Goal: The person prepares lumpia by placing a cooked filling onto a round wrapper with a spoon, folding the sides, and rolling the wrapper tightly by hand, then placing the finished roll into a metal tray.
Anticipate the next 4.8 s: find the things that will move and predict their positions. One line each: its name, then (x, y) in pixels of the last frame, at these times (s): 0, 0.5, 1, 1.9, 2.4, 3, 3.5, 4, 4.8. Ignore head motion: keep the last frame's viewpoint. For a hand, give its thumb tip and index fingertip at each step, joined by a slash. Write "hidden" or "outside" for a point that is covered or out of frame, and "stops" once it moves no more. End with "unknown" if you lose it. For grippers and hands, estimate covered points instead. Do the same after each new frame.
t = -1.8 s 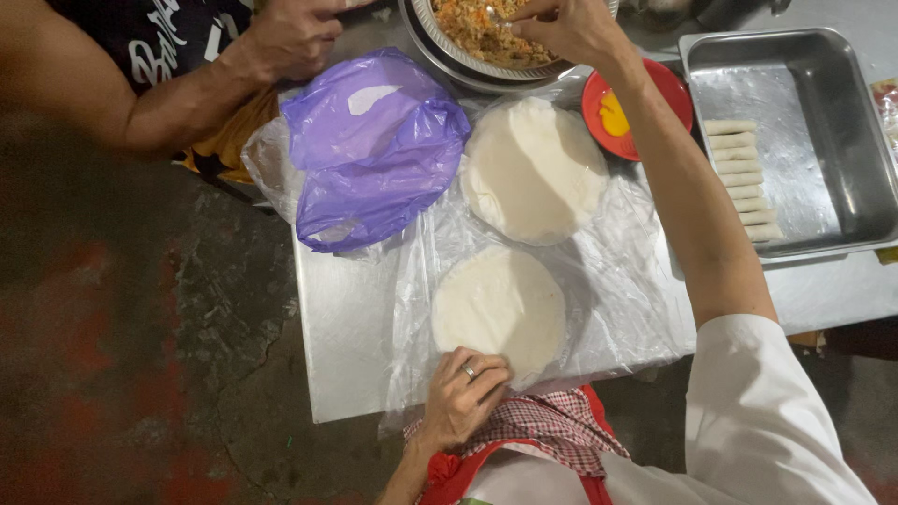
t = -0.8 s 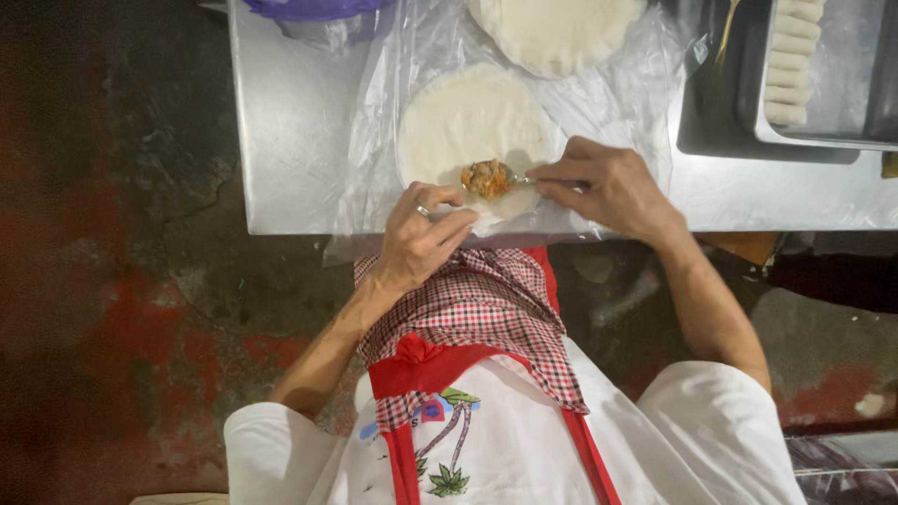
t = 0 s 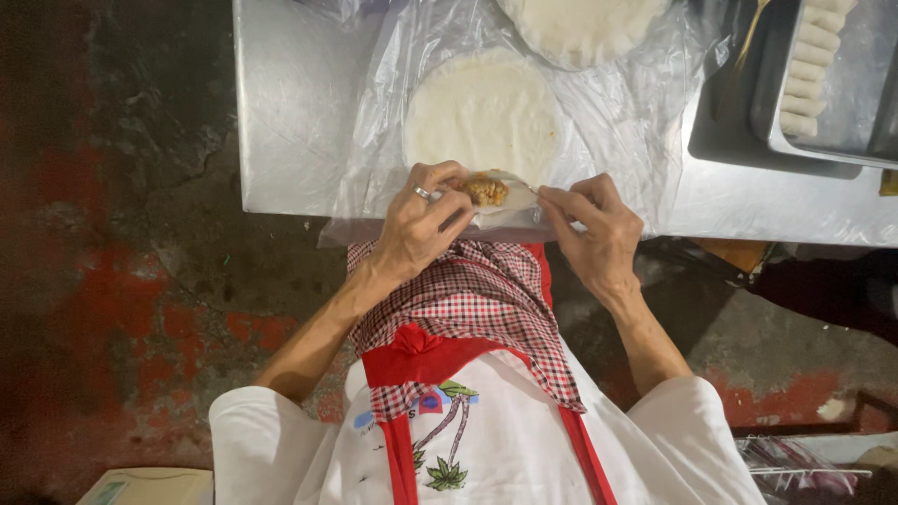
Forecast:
metal spoon: (518, 182) (515, 193) (515, 202) (529, 198) (536, 188) (531, 200) (525, 208) (535, 196) hidden
portion of orange-brown filling: (485, 191) (477, 193) (475, 192) (476, 198) (480, 198) (480, 201) (481, 202) (483, 202) (496, 207)
left hand: (470, 213)/(462, 207) (472, 214)/(458, 188) (464, 217)/(456, 176) (466, 222)/(465, 153) (464, 221)/(471, 156) (464, 223)/(470, 154) (465, 224)/(478, 162) (466, 223)/(481, 162) (465, 223)/(483, 202)
right hand: (544, 204)/(545, 188) (549, 220)/(551, 205) (553, 228)/(552, 210) (565, 219)/(559, 206) (564, 216)/(565, 199) (565, 227)/(563, 211) (564, 227)/(561, 211) (568, 223)/(569, 208) outside

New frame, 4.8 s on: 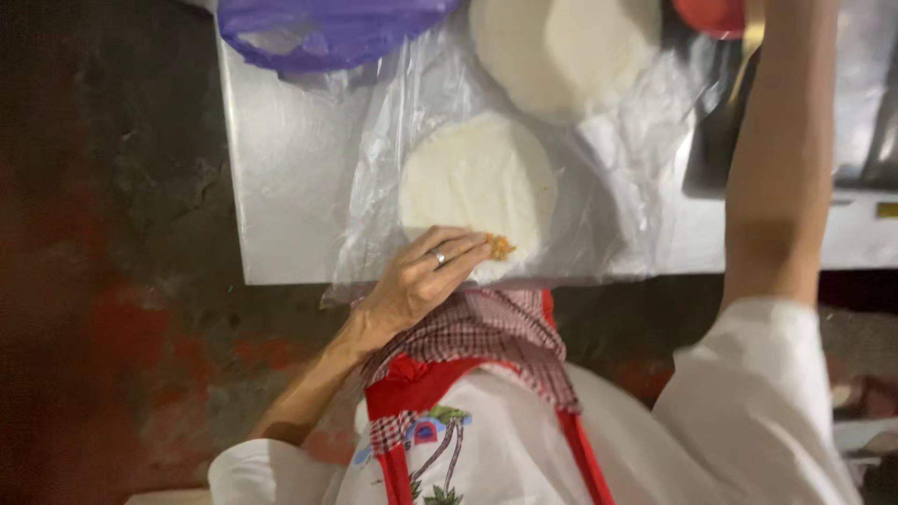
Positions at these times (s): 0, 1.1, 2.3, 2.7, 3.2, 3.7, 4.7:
round lumpia wrapper: (477, 194) (477, 183) (471, 183) (476, 183) (473, 179) (467, 178) (470, 171)
left hand: (466, 264)/(482, 245) (464, 244)/(475, 211) (455, 229)/(457, 179) (452, 211)/(457, 176) (508, 247)/(502, 204) (519, 248)/(502, 205) (510, 255)/(506, 216)
right hand: outside (518, 246)/(521, 233) (515, 239)/(522, 232) (510, 218)/(526, 219) (529, 206)/(532, 195) (498, 153)/(468, 145) (498, 136)/(474, 139)

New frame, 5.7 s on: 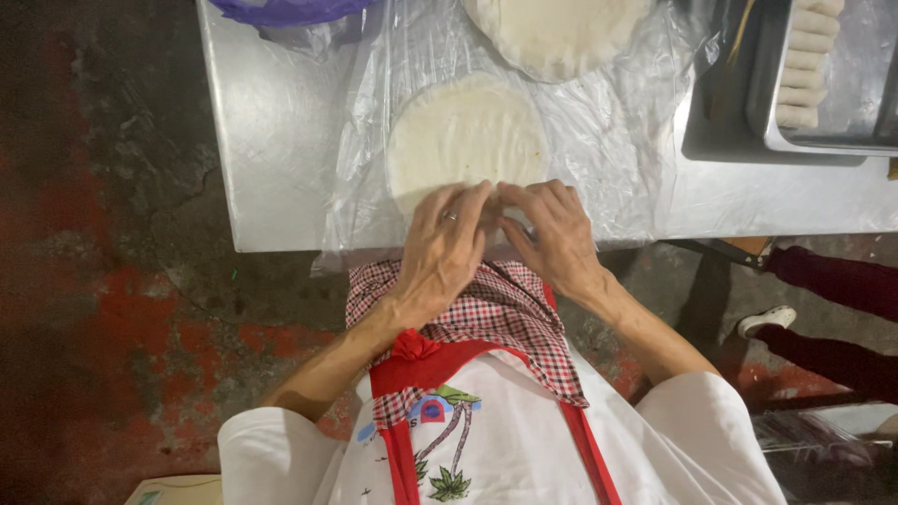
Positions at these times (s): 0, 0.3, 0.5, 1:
left hand: (480, 230)/(482, 179) (459, 222)/(479, 173) (455, 224)/(480, 174) (450, 240)/(477, 218)
right hand: (505, 223)/(506, 186) (493, 222)/(493, 199) (494, 221)/(491, 200) (496, 225)/(492, 211)

